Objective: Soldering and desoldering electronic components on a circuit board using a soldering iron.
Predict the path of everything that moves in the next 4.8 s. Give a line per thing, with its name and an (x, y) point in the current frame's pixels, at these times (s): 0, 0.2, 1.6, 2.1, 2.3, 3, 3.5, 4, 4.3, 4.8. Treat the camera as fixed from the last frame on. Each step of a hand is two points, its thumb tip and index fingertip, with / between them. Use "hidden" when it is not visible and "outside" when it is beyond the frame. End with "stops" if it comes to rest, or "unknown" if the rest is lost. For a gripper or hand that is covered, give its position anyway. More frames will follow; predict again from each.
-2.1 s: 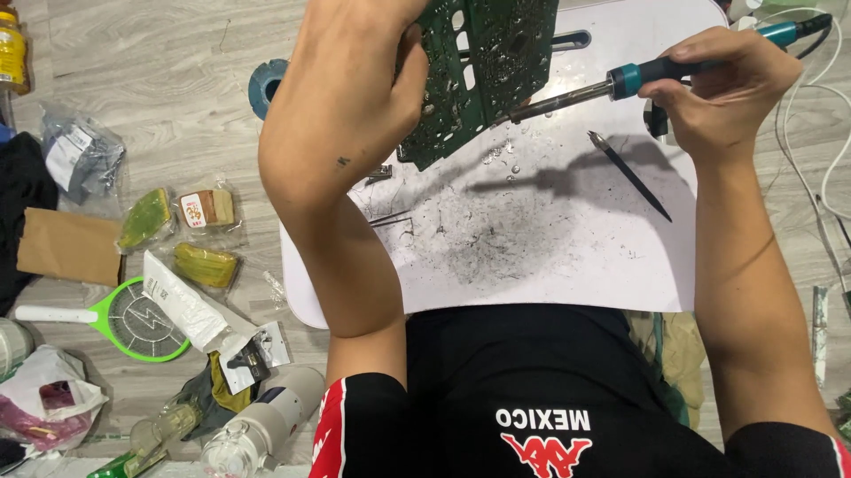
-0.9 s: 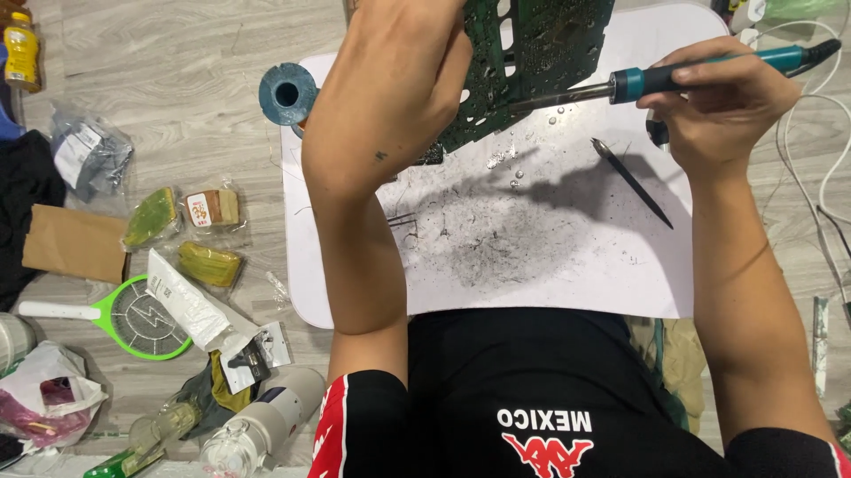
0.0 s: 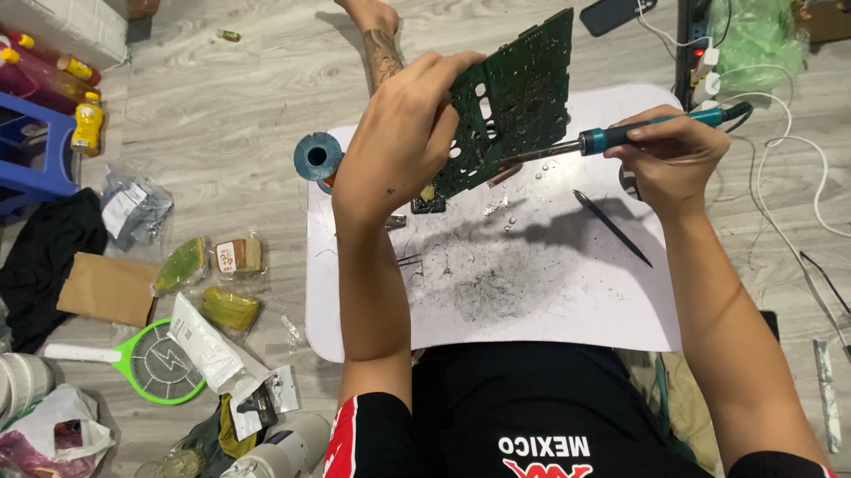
teal soldering iron: (614, 137) (607, 138) (607, 136) (612, 133) (610, 136) (603, 136) (600, 140) (595, 140) (600, 139) (606, 137)
left hand: (440, 109)/(478, 59) (442, 111)/(482, 60) (439, 113)/(484, 63) (441, 109)/(480, 60) (444, 109)/(486, 56) (445, 113)/(484, 63) (456, 114)/(490, 66) (476, 117)/(498, 70) (455, 110)/(482, 56) (448, 108)/(478, 52)
right hand: (605, 154)/(636, 143) (601, 157)/(630, 142) (596, 153)/(622, 134) (606, 147)/(631, 131) (601, 151)/(628, 135) (599, 150)/(623, 136) (591, 157)/(616, 137) (587, 157)/(612, 138) (591, 159)/(619, 138) (598, 154)/(626, 134)

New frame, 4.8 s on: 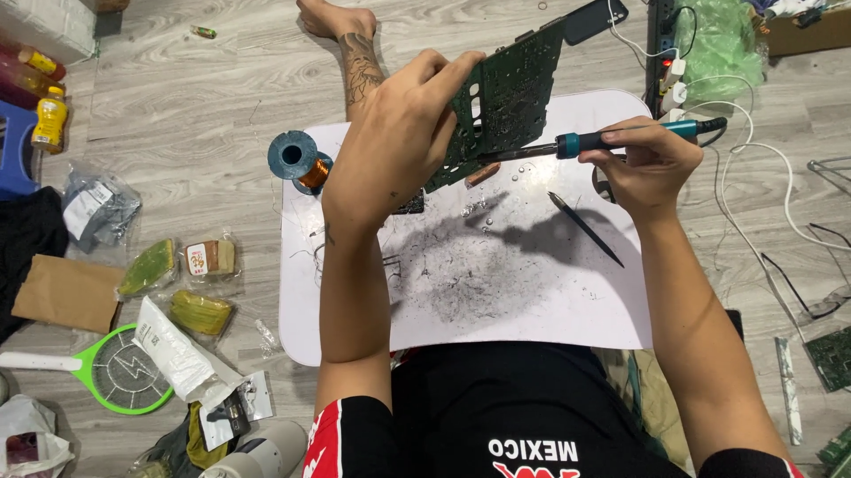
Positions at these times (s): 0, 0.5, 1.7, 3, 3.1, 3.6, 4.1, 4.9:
green circuit board: (503, 104) (497, 99) (500, 108) (506, 115) (505, 116) (502, 118) (504, 116) (519, 119)
left hand: (442, 104)/(473, 48) (429, 103)/(468, 45) (436, 108)/(475, 54) (444, 112)/(486, 61) (443, 112)/(484, 62) (442, 112)/(482, 66) (445, 107)/(483, 56) (470, 116)/(503, 70)
right hand: (584, 157)/(610, 138) (587, 158)/(617, 139) (593, 162)/(625, 151) (594, 155)/(621, 137) (594, 161)/(635, 119) (592, 167)/(615, 147) (599, 159)/(628, 130) (585, 162)/(613, 143)

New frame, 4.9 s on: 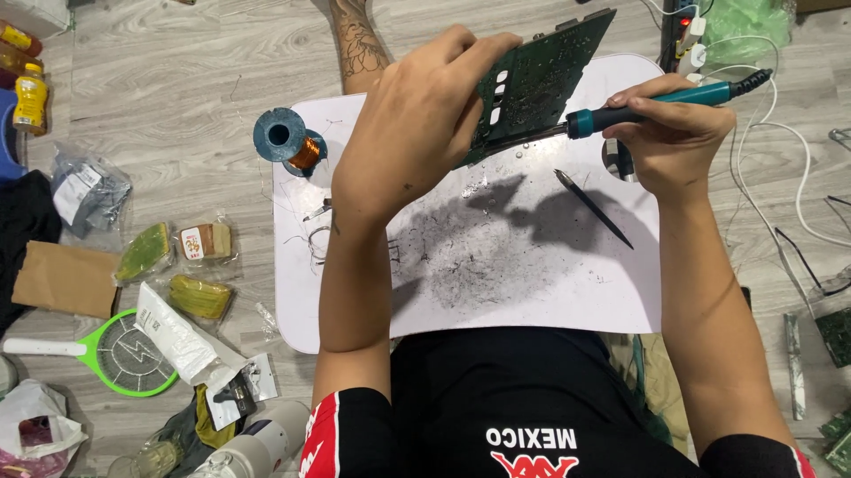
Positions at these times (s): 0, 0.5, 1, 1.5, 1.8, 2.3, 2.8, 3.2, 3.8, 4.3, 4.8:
green circuit board: (527, 90) (512, 81) (446, 124) (468, 158) (478, 160) (483, 161) (485, 163) (474, 156) (469, 156) (466, 156) (473, 158)
teal soldering iron: (606, 118) (610, 116) (654, 129) (636, 144) (633, 144) stops
left hand: (470, 87)/(508, 32) (450, 82)/(490, 19) (372, 174)/(369, 131) (402, 231)/(392, 186) (402, 234)/(394, 189) (408, 239)/(400, 194) (406, 241)/(401, 192) (398, 230)/(388, 186) (396, 229)/(388, 186) (396, 227)/(386, 184) (402, 228)/(395, 184)
right hand: (599, 132)/(632, 111) (603, 128)/(626, 104) (661, 142)/(689, 122) (643, 157)/(664, 141) (643, 160)/(667, 140) (636, 158)/(661, 148) (635, 156)/(659, 145) (634, 159)/(662, 143) (633, 159)/(660, 152) (628, 159)/(656, 158) (628, 165)/(654, 153)

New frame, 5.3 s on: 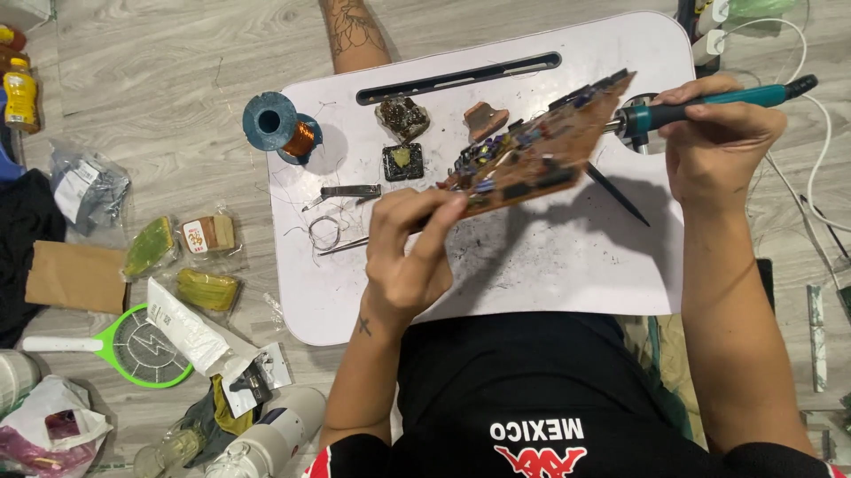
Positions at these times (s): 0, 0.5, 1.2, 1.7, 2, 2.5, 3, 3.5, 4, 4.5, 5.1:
green circuit board: (539, 150) (552, 152) (467, 122) (424, 106) (415, 105) (424, 104) (431, 108) (442, 113) (465, 116) (458, 119) (461, 123)
teal soldering iron: (665, 114) (676, 113) (650, 122) (658, 119) (649, 125) (642, 126) (645, 123) (645, 124) (633, 124) stops
left hand: (442, 216)/(463, 196) (474, 210)/(489, 199) (384, 202)/(379, 152) (353, 182)/(328, 139) (349, 178)/(323, 137) (354, 183)/(327, 137) (357, 189)/(331, 141) (361, 194)/(341, 148) (388, 193)/(382, 151) (385, 195)/(375, 154) (384, 196)/(374, 158)
right hand: (660, 124)/(693, 120) (665, 128)/(698, 120) (651, 133)/(682, 124) (669, 136)/(693, 120) (651, 136)/(679, 126) (642, 139)/(669, 125) (646, 132)/(675, 127) (647, 137)/(675, 130) (622, 139)/(653, 131) stops

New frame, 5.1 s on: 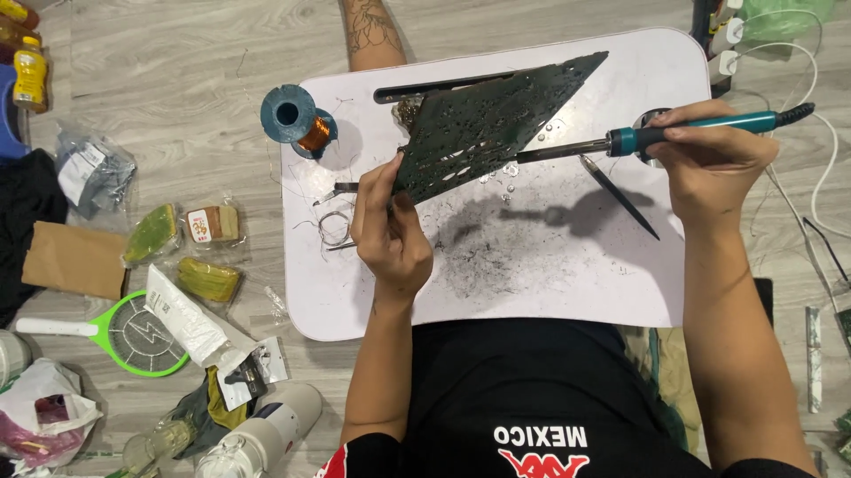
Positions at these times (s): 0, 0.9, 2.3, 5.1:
green circuit board: (485, 126) (506, 140) (377, 241) (393, 263)
teal soldering iron: (649, 137) (652, 136) (625, 102) (569, 92)
left hand: (403, 195)/(398, 157) (408, 207)/(416, 174) (323, 279)/(310, 242) outside
right hand: (643, 152)/(671, 138) (645, 144)/(673, 144) (628, 112)/(643, 63) outside

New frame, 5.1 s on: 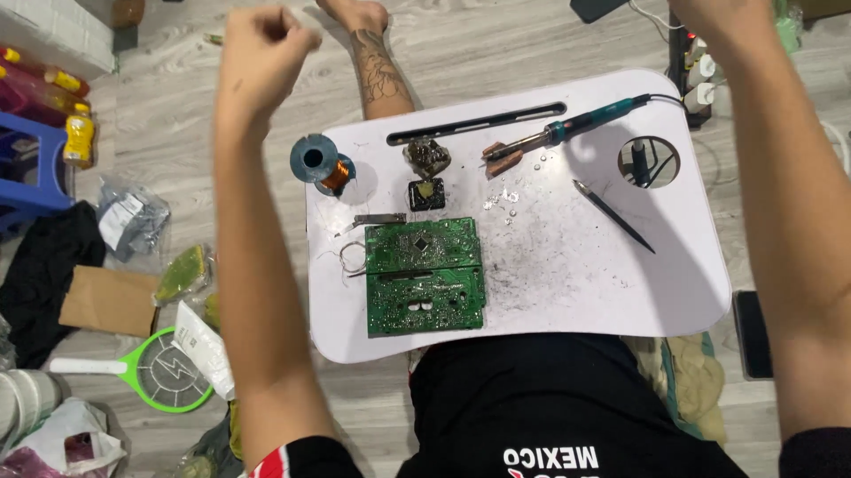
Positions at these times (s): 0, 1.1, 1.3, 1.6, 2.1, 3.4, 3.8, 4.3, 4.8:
green circuit board: (424, 276) (429, 287) (427, 273) (425, 237) (424, 201) (476, 145) (471, 125) (456, 139) (481, 150)
teal soldering iron: (574, 126) (609, 107) (630, 99) (633, 124) (591, 160) (607, 158) (602, 154) (583, 148) (599, 163)
left hand: (310, 41)/(305, 52) (388, 322)/(380, 309) (391, 323)/(373, 289) (401, 294)/(370, 253) (367, 230)/(355, 207) (411, 201)/(390, 174) (411, 196)/(393, 166) (393, 192)/(374, 169) (421, 207)/(408, 176)
right hand: outside/(748, 11) (621, 112)/(613, 101) (635, 112)/(639, 97) (653, 117)/(651, 111) (598, 153)/(595, 132) (606, 172)/(627, 151) (600, 168)/(626, 162) (580, 156)/(592, 147) (600, 178)/(611, 161)

